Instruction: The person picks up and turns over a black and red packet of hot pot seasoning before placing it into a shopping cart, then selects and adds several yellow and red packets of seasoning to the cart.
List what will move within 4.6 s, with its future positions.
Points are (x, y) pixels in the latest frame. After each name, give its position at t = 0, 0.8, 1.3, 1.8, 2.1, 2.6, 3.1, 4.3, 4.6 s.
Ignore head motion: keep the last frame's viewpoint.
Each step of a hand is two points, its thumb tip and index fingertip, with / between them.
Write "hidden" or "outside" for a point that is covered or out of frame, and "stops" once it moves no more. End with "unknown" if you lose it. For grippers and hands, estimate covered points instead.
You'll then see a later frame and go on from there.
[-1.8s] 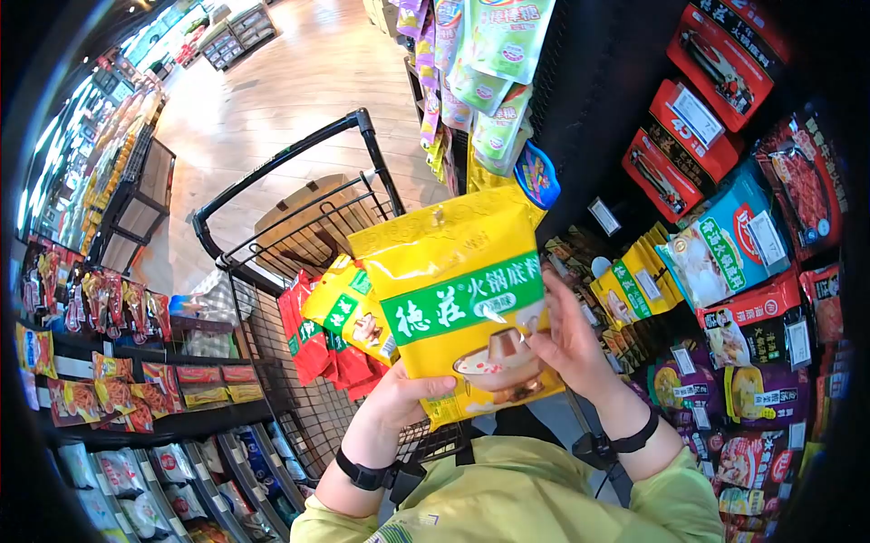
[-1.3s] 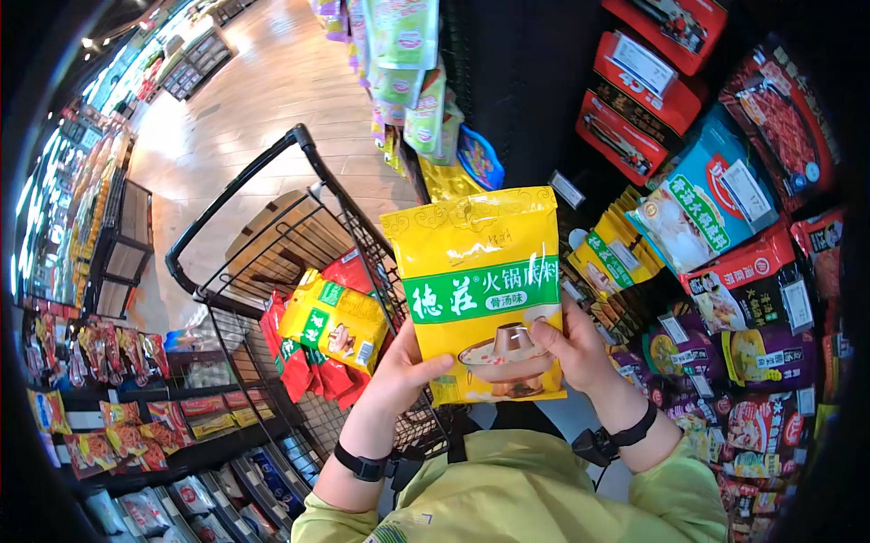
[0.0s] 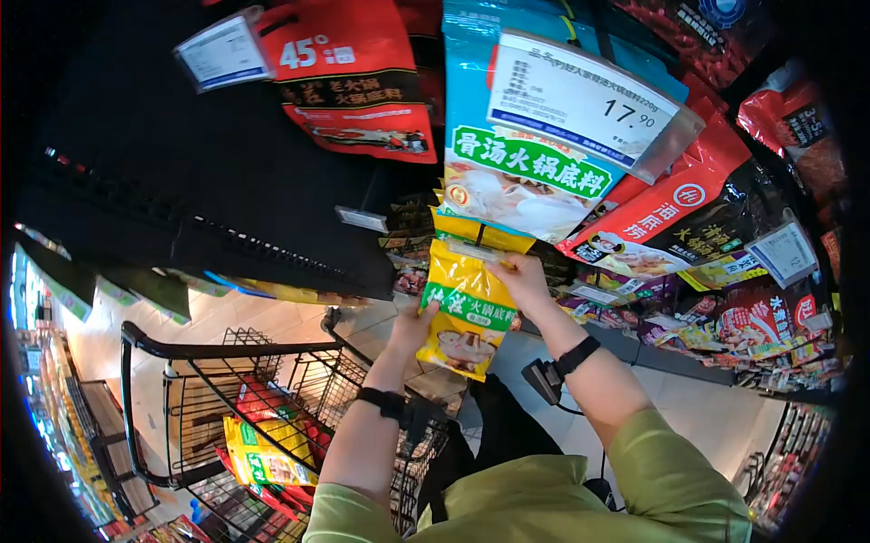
yellow hot pot seasoning packet: (466, 310) (465, 275) (471, 244) (469, 248) (476, 246) (482, 232) stops
yellow hot pot seasoning packet: (269, 452) (269, 452) (269, 452) (269, 452) (269, 452) (275, 448) (265, 452) (305, 415) (313, 406)
left hand: (435, 304)/(434, 301) (435, 268)/(433, 263) (463, 250)/(456, 247) (455, 275)/(448, 263) (371, 380)/(378, 354) (276, 493)/(275, 495) (254, 477)/(252, 472) (257, 514)/(267, 484) (264, 500)/(273, 473)
right hand: (488, 269)/(491, 263) (487, 240)/(492, 230) (501, 233)/(498, 224) (498, 230)/(498, 222) (503, 253)/(511, 213) (468, 376)/(451, 353) (395, 424)/(373, 409) (296, 485)/(267, 459) (322, 461)/(288, 439)

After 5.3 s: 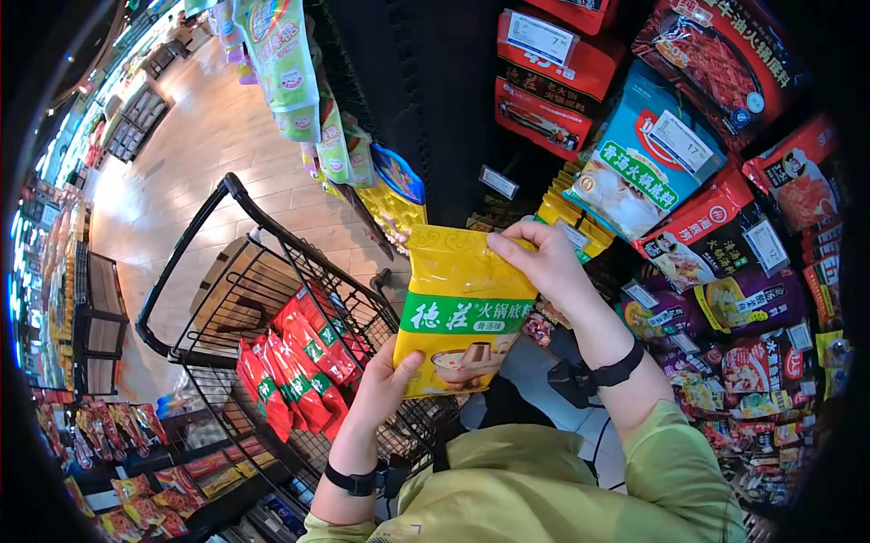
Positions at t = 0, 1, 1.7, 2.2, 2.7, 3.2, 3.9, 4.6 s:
yellow hot pot seasoning packet: (462, 312) (537, 279) (541, 259) (553, 245) stops
red tomato hot pot seasoning packet: (262, 391) (262, 391) (262, 391) (262, 391) (262, 391) (262, 391) (262, 391) (250, 423)
left hand: (417, 352)/(421, 336) (508, 284)/(506, 281) (518, 257)/(517, 253) (530, 237)/(512, 233) (545, 212)/(550, 230) (524, 235)/(521, 239) (284, 430)/(278, 422) (210, 436)/(223, 433)
right hand: (493, 240)/(498, 247) (572, 254)/(576, 256) (580, 243)/(579, 233) (585, 241)/(590, 230) (589, 234)/(592, 227) (588, 235)/(593, 223) (442, 314)/(425, 290) (287, 444)/(236, 401)

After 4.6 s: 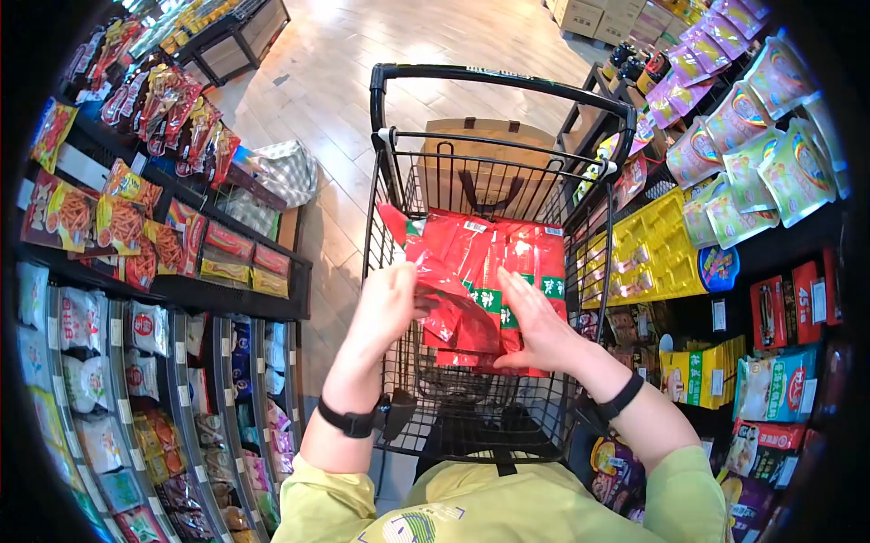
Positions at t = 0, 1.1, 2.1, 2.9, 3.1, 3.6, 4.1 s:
red tomato hot pot seasoning packet: (442, 292) (477, 266) (471, 275) (469, 267) (467, 275) (454, 296) (445, 294)
left hand: (411, 267)/(432, 280) (459, 302)/(452, 276) (430, 290)/(430, 277) (430, 290)/(419, 272) (406, 276)/(403, 257) (367, 275)/(385, 270) (358, 272)/(375, 265)
right hand: (500, 359)/(505, 273) (515, 259)/(492, 250) (527, 254)/(502, 249) (518, 264)/(492, 264) (524, 262)/(497, 262) (500, 267)/(474, 267) (491, 281)/(467, 276)

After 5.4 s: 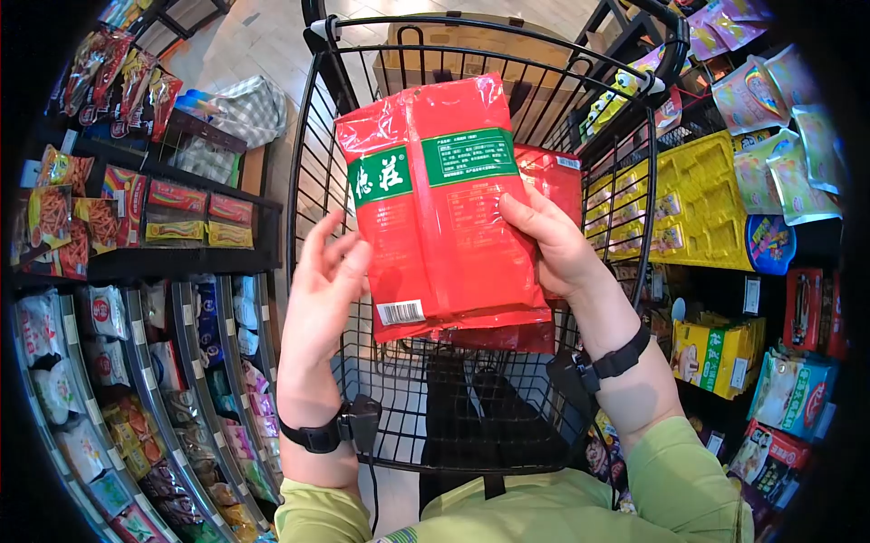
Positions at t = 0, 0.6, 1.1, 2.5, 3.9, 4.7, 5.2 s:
red tomato hot pot seasoning packet: (442, 206) (334, 181) (351, 170) (337, 161) (417, 191) (407, 352) (407, 352)
red tomato hot pot seasoning packet: hidden hidden hidden hidden hidden (405, 211) (384, 142)
left hand: (360, 243)/(346, 216) (386, 311)/(393, 214) (339, 336)/(367, 219) (354, 269)/(361, 210) (381, 353)/(374, 218) (316, 235)/(322, 208) (256, 232)/(274, 199)
right hand: (510, 197)/(482, 178) (576, 241)/(450, 189) (494, 243)/(470, 186) (474, 251)/(466, 174) (542, 195)/(530, 168) (452, 263)/(438, 235) (459, 144)/(446, 130)

